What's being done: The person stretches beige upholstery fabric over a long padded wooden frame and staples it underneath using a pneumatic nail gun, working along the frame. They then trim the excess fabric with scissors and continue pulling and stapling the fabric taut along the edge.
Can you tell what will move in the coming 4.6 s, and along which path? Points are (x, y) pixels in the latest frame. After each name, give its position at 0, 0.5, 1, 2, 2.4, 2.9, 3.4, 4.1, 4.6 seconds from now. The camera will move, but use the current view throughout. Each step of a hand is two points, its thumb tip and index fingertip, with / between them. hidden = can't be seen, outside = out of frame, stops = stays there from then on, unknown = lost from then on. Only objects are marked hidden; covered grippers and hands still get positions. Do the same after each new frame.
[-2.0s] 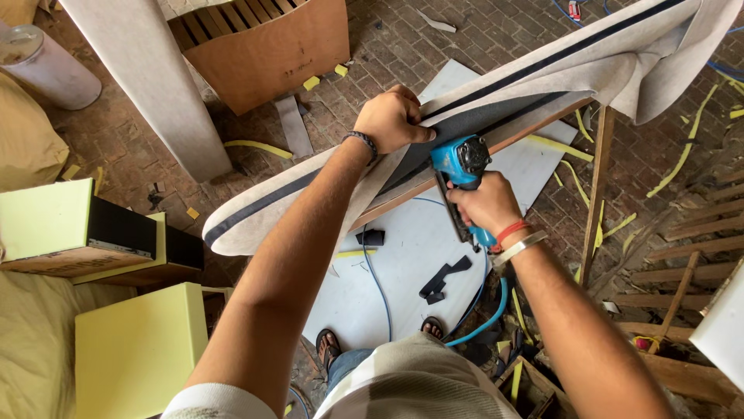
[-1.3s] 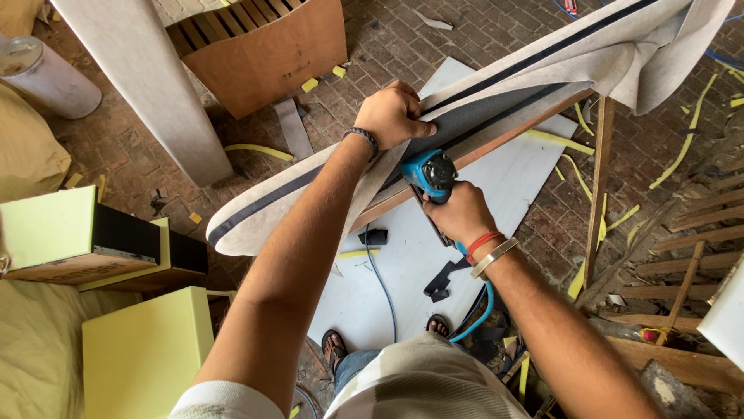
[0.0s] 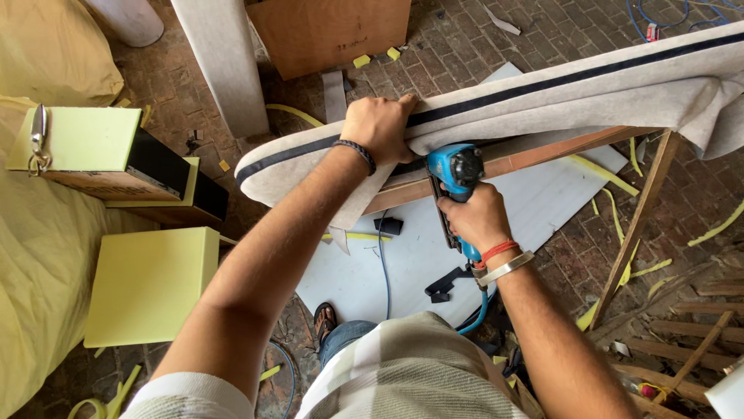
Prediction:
blue pneumatic staple gun: (456, 186) (439, 194) (430, 195) (412, 191) (410, 199) (418, 199) (390, 207) (404, 230) (408, 230)
beige upholstery fabric with dark stripe: (488, 114) (491, 117) (482, 119) (447, 120) (446, 124) (441, 125) (439, 126) (427, 151) (415, 152)
left hand: (409, 158)/(406, 110) (401, 162)/(415, 109) (390, 170)/(394, 121) (342, 169)/(344, 109) (351, 172)/(351, 116) (356, 173)/(356, 118) (353, 184)/(355, 118) (352, 214)/(348, 191) (343, 222)/(350, 205)
right hand: (442, 199)/(446, 201) (425, 208)/(426, 203) (417, 209)/(418, 204) (392, 205)/(395, 198) (390, 209)/(393, 203) (399, 211)/(400, 209) (374, 221)/(375, 217) (381, 239)/(385, 224) (386, 241)/(389, 224)

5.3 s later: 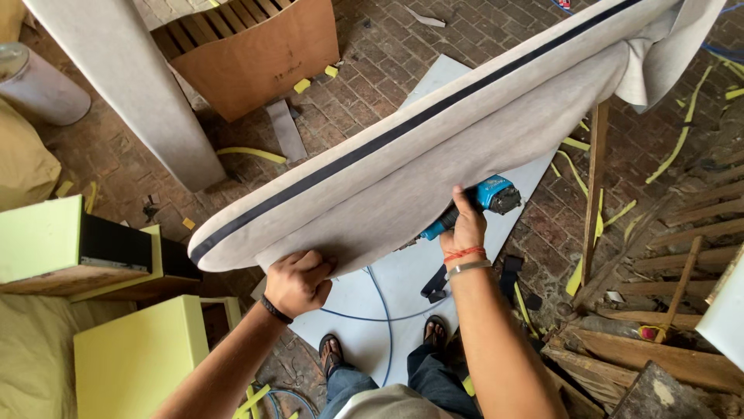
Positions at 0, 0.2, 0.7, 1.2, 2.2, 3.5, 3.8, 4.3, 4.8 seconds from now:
blue pneumatic staple gun: (479, 201) (485, 215) (460, 215) (511, 188) (537, 156) (525, 163) (523, 163) (514, 166) (474, 202)
beige upholstery fabric with dark stripe: (448, 163) (449, 162) (466, 145) (493, 133) (513, 113) (516, 95) (510, 96) (486, 107) (412, 151)
left hand: (323, 275)/(333, 265) (322, 275)/(333, 265) (435, 220)/(444, 167) (501, 189)/(512, 134) (550, 127)/(577, 100) (526, 111)/(540, 91) (527, 110)/(540, 90) (526, 127)/(532, 106) (426, 172)/(418, 175)
right hand: (460, 187)/(463, 179) (458, 200)/(464, 196) (438, 206)/(446, 199) (503, 172)/(496, 166) (518, 145)/(523, 136) (537, 152)/(529, 158) (532, 146)/(521, 148) (508, 125)/(493, 126) (487, 189)/(468, 194)

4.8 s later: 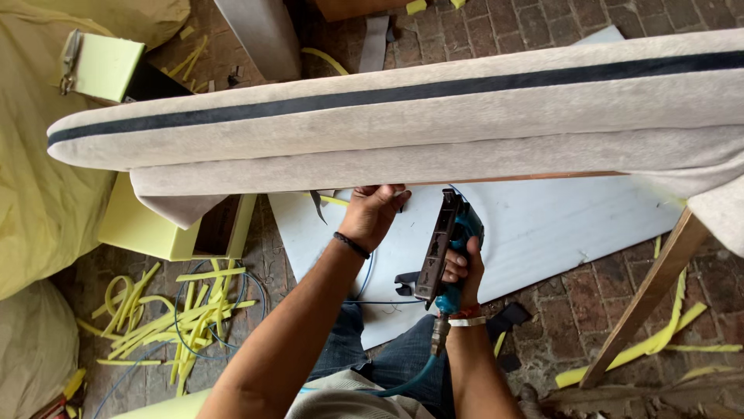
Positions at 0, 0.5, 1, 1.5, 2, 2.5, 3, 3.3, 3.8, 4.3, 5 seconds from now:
blue pneumatic staple gun: (449, 247) (429, 261) (400, 234) (349, 237) (295, 225) (294, 225) (304, 228) (314, 218) (250, 227) (250, 245) (281, 377)
beige upholstery fabric with dark stripe: (395, 149) (382, 165) (375, 161) (336, 148) (328, 155) (276, 143) (290, 130) (253, 149) (260, 167) (285, 165) (234, 189)
left hand: (395, 184)/(392, 181) (396, 197)/(390, 199) (377, 155)/(373, 150) (284, 182)/(290, 179) (275, 150)/(285, 152) (217, 198)/(187, 185) (211, 178)/(207, 168) (184, 206)/(176, 193) (176, 209)/(165, 198) (193, 199)/(181, 194) (191, 266)/(181, 260)
right hand: (479, 240)/(446, 234) (455, 260)/(426, 255) (421, 204)/(404, 211) (366, 222)/(347, 230) (309, 191)/(287, 200) (314, 208)/(288, 219) (318, 203)/(294, 217) (309, 212)/(308, 204) (234, 212)/(245, 210) (229, 230)/(246, 226) (273, 366)/(296, 351)

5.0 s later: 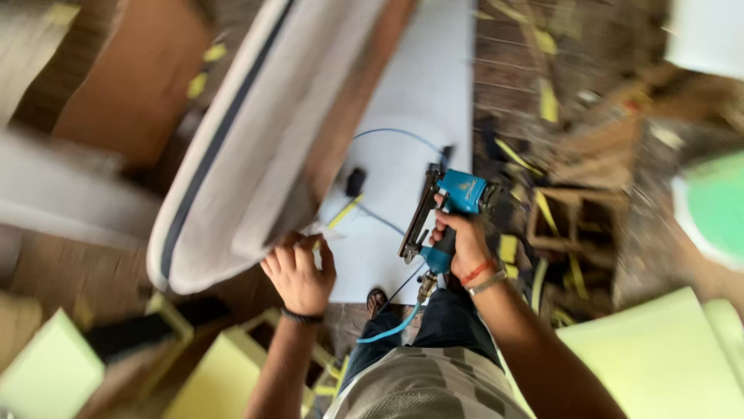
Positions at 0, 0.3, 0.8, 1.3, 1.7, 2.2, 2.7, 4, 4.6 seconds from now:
blue pneumatic staple gun: (448, 212) (633, 297) (694, 345) hidden hidden hidden hidden hidden hidden
large metal scissors: outside outside outside outside outside outside outside (190, 346) (350, 239)
beige upholstery fabric with dark stripe: (273, 140) (296, 89) stops
left hand: (317, 240)/(308, 235) (431, 272)/(438, 270) (521, 268)/(526, 269) (410, 256)/(417, 247) (228, 357)/(226, 351) outside outside (121, 381)/(135, 368) (322, 248)/(324, 241)
right hand: (436, 210)/(431, 197) (632, 285)/(636, 268) (684, 336)/(648, 363) (448, 219)/(455, 229) (211, 369)/(226, 358) (109, 410)/(123, 400) outside/(34, 403) (192, 394)/(179, 403) (367, 303)/(382, 286)

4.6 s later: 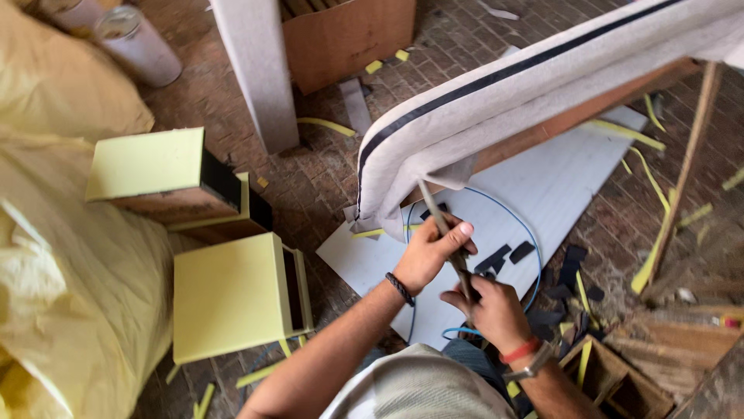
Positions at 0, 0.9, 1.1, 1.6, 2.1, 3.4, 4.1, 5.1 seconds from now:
large metal scissors: (451, 247) (492, 187) (474, 172) (427, 148) (436, 150) (479, 191) outside hidden
beige upholstery fabric with dark stripe: (523, 93) (524, 97) (515, 94) (487, 99) (496, 101) (564, 97) (621, 128) (621, 128)
left hand: (469, 226)/(462, 226) (441, 165)/(445, 164) (450, 161)/(459, 159) (427, 140)/(433, 136) (433, 131)/(443, 128) (449, 153)/(458, 152) (622, 358)/(630, 362) (584, 368)/(589, 366)
right hand: (447, 295)/(466, 294) (528, 217)/(549, 200) (515, 196)/(530, 171) (478, 167)/(493, 144) (495, 167)/(507, 144) (520, 217)/(534, 211) outside outside

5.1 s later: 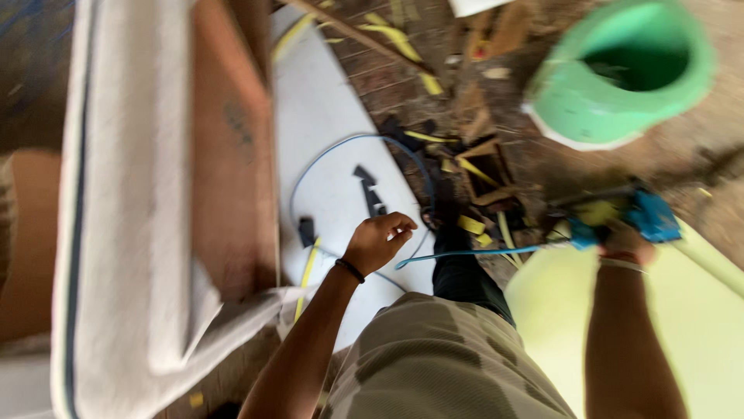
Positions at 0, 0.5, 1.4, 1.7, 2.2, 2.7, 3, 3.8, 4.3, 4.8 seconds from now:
blue pneumatic staple gun: (616, 221) (458, 170) (209, 277) (209, 272) (193, 270) (216, 275) (191, 275) (200, 276) (195, 279) (220, 290)
beige upholstery fabric with dark stripe: (134, 198) (119, 238) (114, 196) (110, 196) (108, 218) (112, 223) (98, 225) (97, 230) (106, 229) (109, 224)
left hand: (410, 234)/(411, 228) (218, 304)/(185, 301) (164, 325)/(137, 312) (163, 332)/(152, 323) (169, 330)/(146, 323) (169, 319)/(124, 343) (163, 340)/(143, 337) (171, 329)/(166, 317) (169, 315)/(132, 332) (170, 324)/(124, 333)
right hand: (626, 192)/(624, 198) (443, 171)/(445, 176) (189, 288)/(196, 287) (194, 280)/(201, 279) (178, 295)/(180, 283) (205, 289)/(204, 281) (182, 296)/(183, 288) (184, 294)/(188, 281) (177, 301)/(182, 294) (211, 258)/(203, 294)

